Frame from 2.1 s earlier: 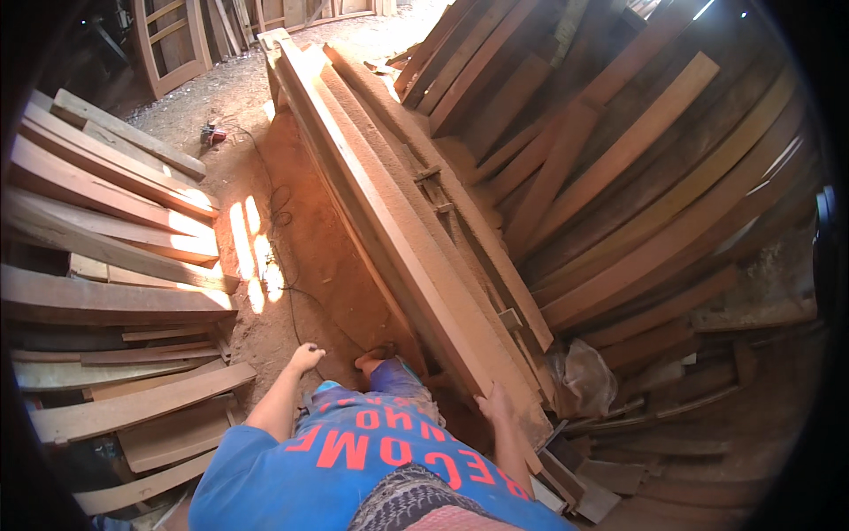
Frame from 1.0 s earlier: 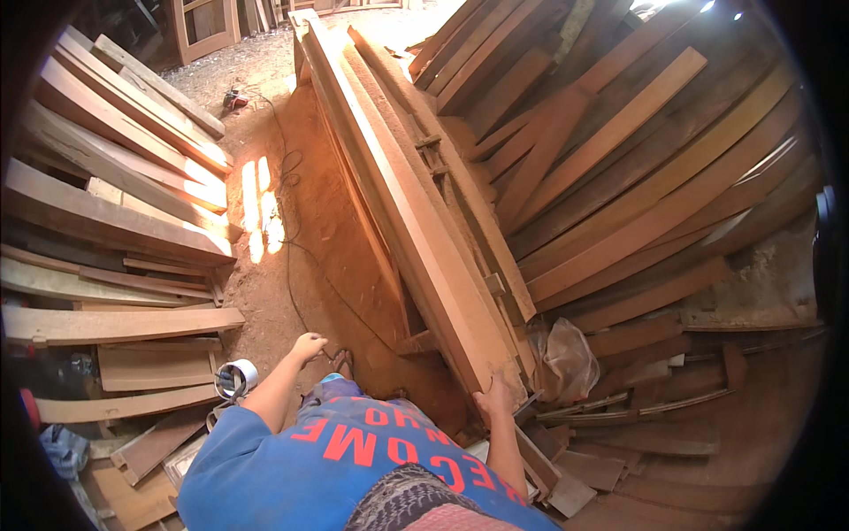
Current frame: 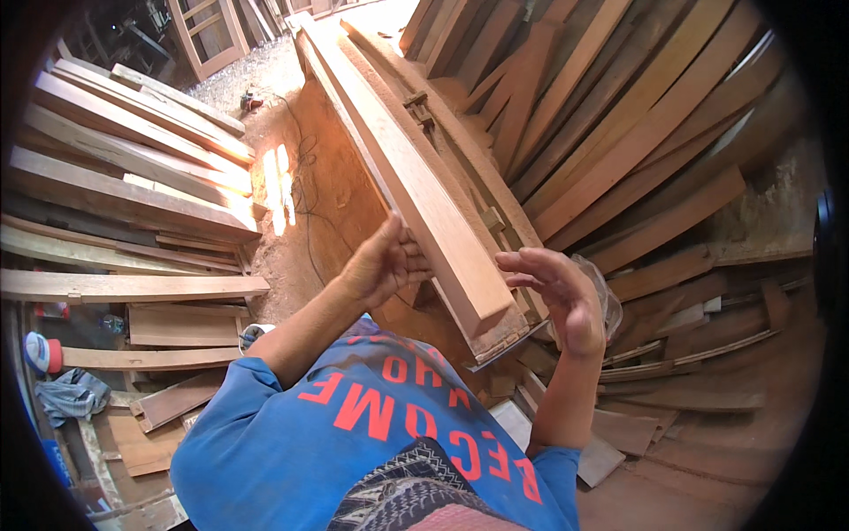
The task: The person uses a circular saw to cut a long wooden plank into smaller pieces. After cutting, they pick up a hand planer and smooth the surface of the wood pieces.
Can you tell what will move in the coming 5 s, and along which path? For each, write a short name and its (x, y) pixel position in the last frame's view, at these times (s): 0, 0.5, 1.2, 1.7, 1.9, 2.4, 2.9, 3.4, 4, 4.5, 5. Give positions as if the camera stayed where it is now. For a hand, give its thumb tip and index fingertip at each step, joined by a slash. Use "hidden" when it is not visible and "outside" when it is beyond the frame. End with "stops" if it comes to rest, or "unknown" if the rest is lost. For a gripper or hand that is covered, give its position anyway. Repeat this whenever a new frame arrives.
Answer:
long smooth wooden plank: (398, 166) (323, 140) (403, 172) (378, 189) (365, 192) (356, 200) (412, 176) (398, 155) stops
orange electric hand planer: hidden hidden hidden hidden hidden hidden hidden hidden hidden (438, 382) (414, 373)
left hand: (387, 209)/(437, 230) (330, 175)/(374, 164) (413, 208)/(441, 210) (425, 279)/(435, 289) (423, 294)/(418, 308) (409, 305)/(405, 318) (412, 283)/(399, 277) (333, 319)/(338, 306) (464, 343)/(489, 347) (483, 336)/(504, 344) (468, 349)/(496, 350)
right hand: (541, 319)/(523, 246) (423, 299)/(457, 226) (531, 311)/(501, 254) (440, 351)/(461, 311) (425, 357)/(447, 317) (408, 364)/(430, 326) (472, 308)/(490, 270) (431, 325)/(452, 307) (365, 370)/(373, 373) (417, 374)/(421, 377) (412, 370)/(416, 374)

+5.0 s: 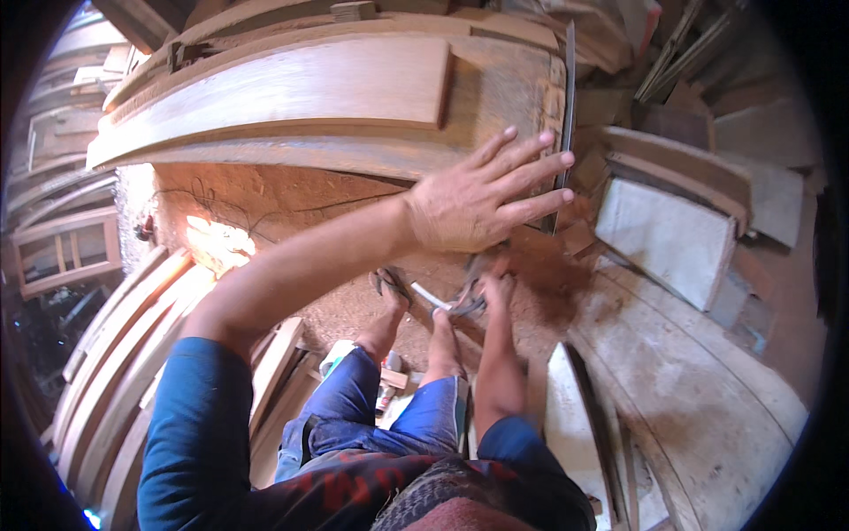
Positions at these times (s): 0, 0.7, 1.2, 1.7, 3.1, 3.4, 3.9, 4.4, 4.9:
orange electric hand planer: (488, 272) (345, 296) (304, 336) (309, 327) (208, 314) (167, 246) (243, 130) (283, 169) (267, 178)
small white wax piece: hidden hidden hidden hidden (390, 290) (413, 238) (433, 93) (172, 207) (253, 101)
left hand: (508, 229)/(559, 192) (346, 313)/(351, 310) (309, 352)/(309, 349) (312, 348)/(312, 339) (202, 345)/(208, 307) (152, 281)/(165, 236) (207, 137)/(225, 145) (251, 222)/(273, 205) (246, 227)/(255, 210)
right hand: (482, 273)/(491, 269) (384, 222)/(397, 198) (428, 152)/(426, 120) (433, 147)/(435, 117) (386, 287)/(385, 277) (398, 236)/(393, 223) (427, 95)/(427, 89) (175, 188)/(175, 182) (253, 107)/(253, 108)

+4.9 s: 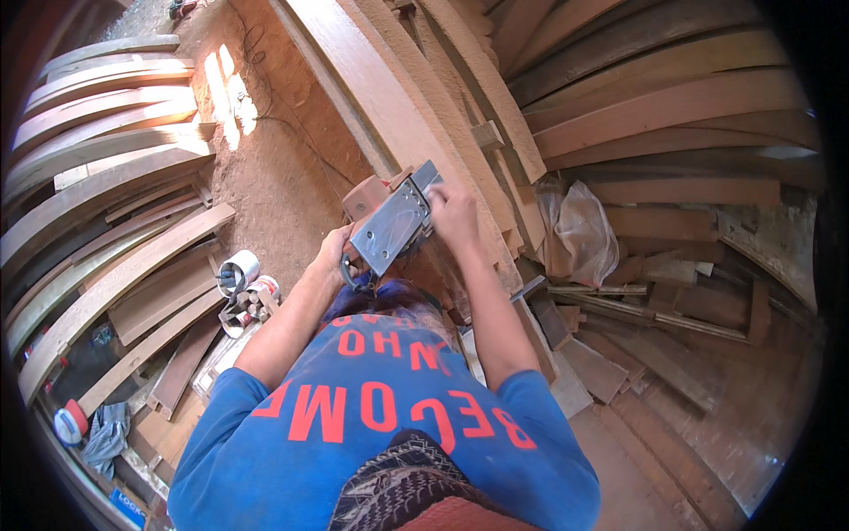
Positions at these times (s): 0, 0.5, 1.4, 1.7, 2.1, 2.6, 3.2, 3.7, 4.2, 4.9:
long smooth wooden plank: (378, 93) (378, 93) (378, 93) (378, 93) (378, 93) (378, 93) (367, 82) (327, 108) (326, 100) (340, 107)
orange electric hand planer: (391, 219) (387, 221) (383, 246) (286, 298) (276, 313) (354, 283) (521, 343) (512, 316) (511, 313) (515, 323)
small white wax piece: (430, 194) (402, 203) hidden hidden hidden hidden hidden hidden hidden hidden
left hand: (356, 225)/(371, 226) (354, 226)/(369, 226) (366, 236)/(365, 228) (281, 299)/(265, 286) (274, 319)/(261, 308) (367, 330)/(356, 303) (492, 247)/(489, 218) (448, 270)/(440, 246) (408, 254)/(392, 258) (401, 298)/(392, 285)
right hand: (428, 199)/(426, 195) (408, 203)/(406, 198) (413, 281)/(411, 277) (420, 237)/(420, 235) (423, 235)/(425, 231) (358, 304)/(370, 281) (535, 350)/(546, 334) (531, 333)/(535, 313) (532, 322)/(533, 306) (537, 326)/(536, 312)

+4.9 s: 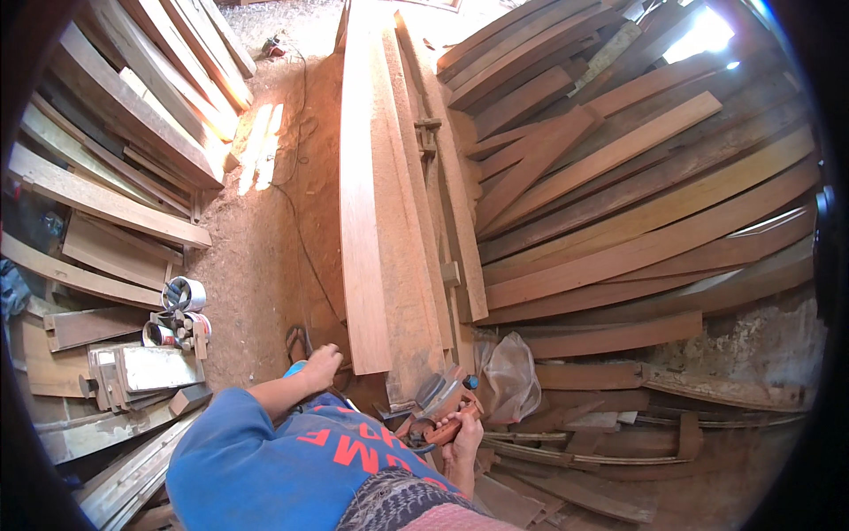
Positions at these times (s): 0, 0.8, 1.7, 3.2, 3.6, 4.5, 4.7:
long smooth wooden plank: (359, 199) (360, 201) (445, 107) (330, 232) (366, 242) (369, 234) (369, 234)
orange electric hand planer: (440, 409) (443, 413) (437, 403) (446, 403) (455, 397) (397, 372) (394, 339)
black power cord: (312, 265) (312, 265) (312, 265) (312, 265) (371, 428) (263, 378) (266, 367)
left hand: (335, 374)/(331, 361) (369, 348)/(371, 353) (437, 300)/(488, 223) (295, 364)/(314, 364) (371, 386)/(380, 373) (260, 331)/(262, 325) (278, 308)/(278, 304)
right hand: (462, 414)/(461, 404) (463, 417)/(464, 408) (449, 405)/(458, 396) (451, 407)/(457, 402) (469, 408)/(473, 399) (400, 396)/(404, 391) (399, 360)/(403, 356)

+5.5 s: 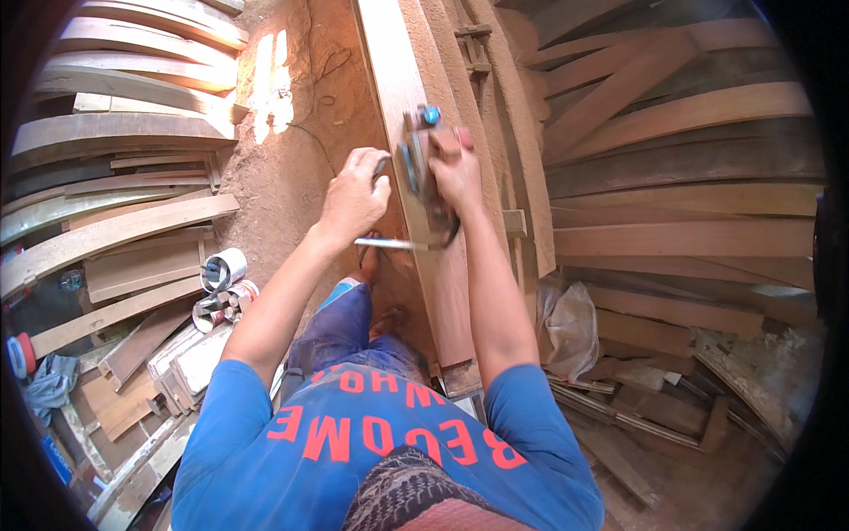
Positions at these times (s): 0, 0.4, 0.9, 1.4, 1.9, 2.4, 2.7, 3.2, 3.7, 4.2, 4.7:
orange electric hand planer: (431, 159) (459, 356) (435, 212) (425, 161) (476, 339) (427, 133) (459, 256) (475, 311) (411, 76) (417, 137) (464, 353)
black power cord: (371, 240) (417, 281) (388, 275) (359, 194) (413, 265) (364, 174) (405, 298) (392, 248) (330, 192) (317, 273) (321, 245)
left hand: (382, 178)/(385, 157) (454, 349)/(452, 332) (420, 193)/(416, 171) (414, 129)/(408, 116) (466, 326)/(465, 304) (416, 101)/(407, 88) (437, 232)/(445, 214) (456, 293)/(458, 284) (353, 136)/(345, 117) (322, 232)/(316, 232) (330, 253)/(333, 261)
right hand: (433, 160)/(438, 152) (459, 385)/(464, 378) (434, 229)/(434, 215) (420, 162)/(424, 154) (468, 359)/(475, 352) (428, 134)/(435, 121) (461, 276)/(467, 263) (475, 336)/(480, 320) (423, 85)/(422, 85) (421, 147)/(427, 147) (473, 380)/(473, 373)

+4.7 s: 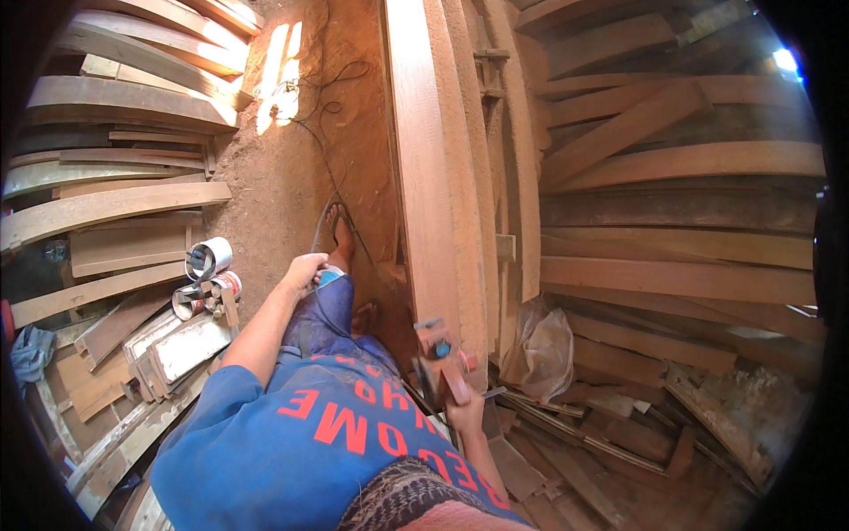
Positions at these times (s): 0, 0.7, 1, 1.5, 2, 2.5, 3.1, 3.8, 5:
orange electric hand planer: (444, 368) (408, 21) (411, 99) (425, 143) outside (424, 66) (418, 7) outside outside
black power cord: (316, 246) (272, 199) (259, 165) (260, 168) outside (254, 102) (293, 47) (262, 42) (265, 33)
left hand: (324, 255)/(325, 263) (265, 159)/(266, 157) (265, 169)/(265, 166) (277, 119)/(267, 116) outside (251, 130)/(247, 137) (284, 48)/(288, 48) (262, 19)/(263, 22) (256, 20)/(253, 23)
right hand: (450, 395)/(451, 388) (407, 20)/(420, 25) (413, 108)/(419, 111) (432, 158)/(434, 160) outside (423, 78)/(432, 80) (422, 15)/(424, 18) outside outside

